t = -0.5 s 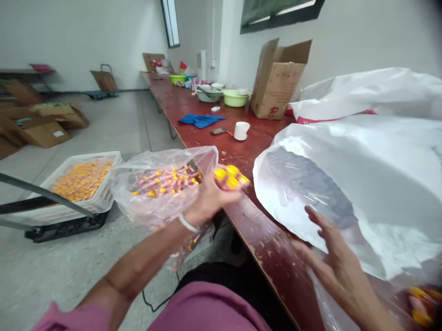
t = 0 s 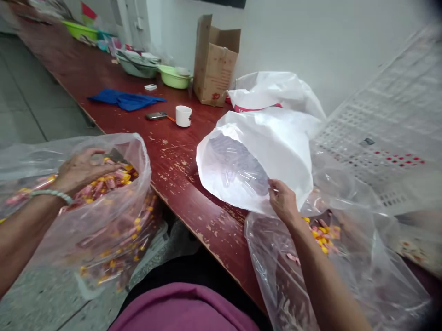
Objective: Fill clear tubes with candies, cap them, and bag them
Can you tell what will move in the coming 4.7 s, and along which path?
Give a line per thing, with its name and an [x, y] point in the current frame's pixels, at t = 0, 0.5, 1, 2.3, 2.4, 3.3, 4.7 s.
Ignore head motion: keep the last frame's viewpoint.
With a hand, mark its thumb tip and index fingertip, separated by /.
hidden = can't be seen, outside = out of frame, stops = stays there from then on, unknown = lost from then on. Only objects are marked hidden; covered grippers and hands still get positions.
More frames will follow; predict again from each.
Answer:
bunch of clear candy tubes with yellow caps: hidden hidden hidden [235, 179] [233, 180] [220, 183] [262, 220]
left hand: [119, 162]/[105, 153] [195, 174]/[207, 171] [216, 179]/[217, 174] [241, 186]/[242, 177] [242, 189]/[245, 179] [224, 187]/[229, 179] [275, 235]/[270, 214]
right hand: [270, 189]/[266, 181] [250, 193]/[249, 187] [257, 193]/[254, 183] [242, 177]/[242, 169] [240, 178]/[240, 170] [244, 187]/[241, 180] [312, 240]/[316, 241]

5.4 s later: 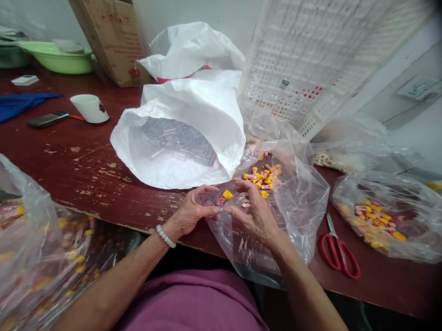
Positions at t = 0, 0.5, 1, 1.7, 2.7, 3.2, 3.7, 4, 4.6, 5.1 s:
left hand: [223, 210]/[219, 192] [217, 203]/[211, 190] [222, 210]/[216, 193] [224, 214]/[218, 200] [228, 215]/[223, 200] [224, 208]/[217, 196] [222, 209]/[215, 194] [223, 209]/[218, 195] [222, 213]/[220, 202] [221, 211]/[222, 186]
right hand: [225, 208]/[231, 186] [227, 194]/[230, 187] unknown

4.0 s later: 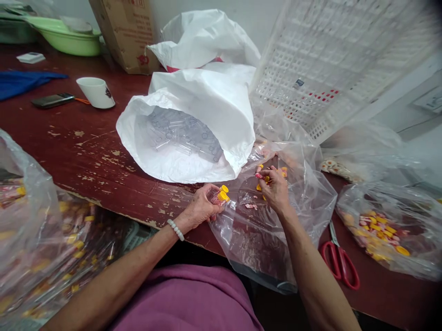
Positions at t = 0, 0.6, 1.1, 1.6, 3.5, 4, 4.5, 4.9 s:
bunch of clear candy tubes with yellow caps: [219, 196] [222, 197] [224, 201] [229, 204] outside hidden hidden hidden
left hand: [227, 208]/[222, 193] [225, 211]/[224, 200] [224, 209]/[227, 183] [226, 214]/[230, 182] [11, 196]/[5, 177] outside [47, 151]/[50, 134] [176, 149]/[185, 152]
right hand: [260, 179]/[257, 176] [246, 199]/[234, 183] [233, 197]/[220, 192] [236, 193]/[225, 193] [49, 215]/[21, 162] [150, 168]/[139, 157] [202, 164]/[198, 162] [211, 157]/[211, 152]

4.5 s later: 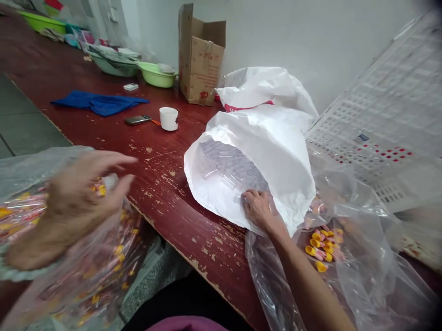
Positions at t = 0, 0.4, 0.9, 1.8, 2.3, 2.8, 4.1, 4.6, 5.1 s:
bunch of clear candy tubes with yellow caps: hidden hidden hidden [226, 187] [226, 192] [220, 206] [249, 219] [281, 257] [279, 252]
left hand: [151, 180]/[158, 167] [226, 182]/[233, 185] [230, 180]/[222, 173] [226, 188]/[233, 182] [229, 194]/[227, 187] [226, 214]/[226, 205] [264, 240]/[256, 218] [288, 278]/[295, 259] [288, 278]/[284, 255]
right hand: [247, 202]/[242, 198] [263, 200]/[262, 194] [240, 183]/[238, 179] [228, 188]/[226, 182] [227, 200]/[228, 187] [225, 211]/[228, 192] [322, 250]/[311, 244] [336, 268]/[332, 261] [310, 270]/[301, 253]

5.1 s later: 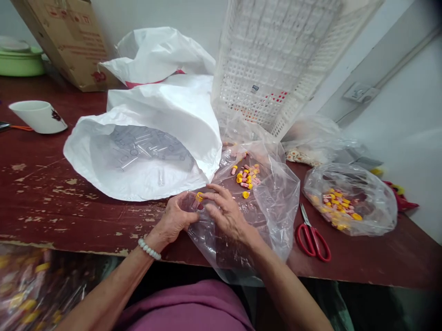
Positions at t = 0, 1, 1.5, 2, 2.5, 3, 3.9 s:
bunch of clear candy tubes with yellow caps: [193, 201] [200, 205] [188, 200] [198, 206] [198, 207] [198, 200] [201, 206]
left hand: [201, 215]/[199, 201] [200, 220]/[206, 203] [193, 213]/[195, 198] [197, 218]/[204, 203] [199, 222]/[202, 210] [196, 215]/[200, 204] [198, 219]/[204, 206]
right hand: [212, 201]/[208, 193] [222, 206]/[208, 195] [236, 168]/[237, 167] [226, 172]/[228, 171] [207, 207]/[201, 201] [240, 181]/[240, 176] [210, 198]/[205, 198]

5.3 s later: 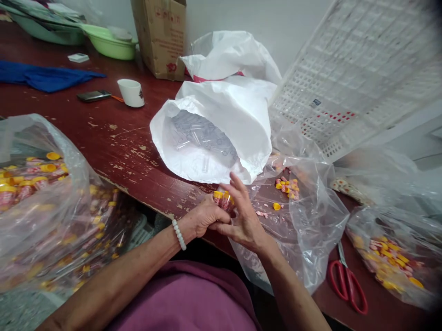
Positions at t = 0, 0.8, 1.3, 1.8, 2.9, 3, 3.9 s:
bunch of clear candy tubes with yellow caps: [223, 200] [188, 195] [42, 152] hidden hidden hidden hidden
left hand: [226, 222]/[229, 211] [199, 213]/[199, 203] [58, 172]/[56, 158] [18, 149]/[0, 144] [202, 151]/[206, 146] [202, 152]/[208, 147] [182, 157]/[184, 154]
right hand: [214, 224]/[222, 187] [188, 216]/[180, 190] [141, 196]/[138, 158] [218, 152]/[213, 143] [223, 150]/[223, 144] [223, 153]/[221, 148] [202, 147]/[203, 147]

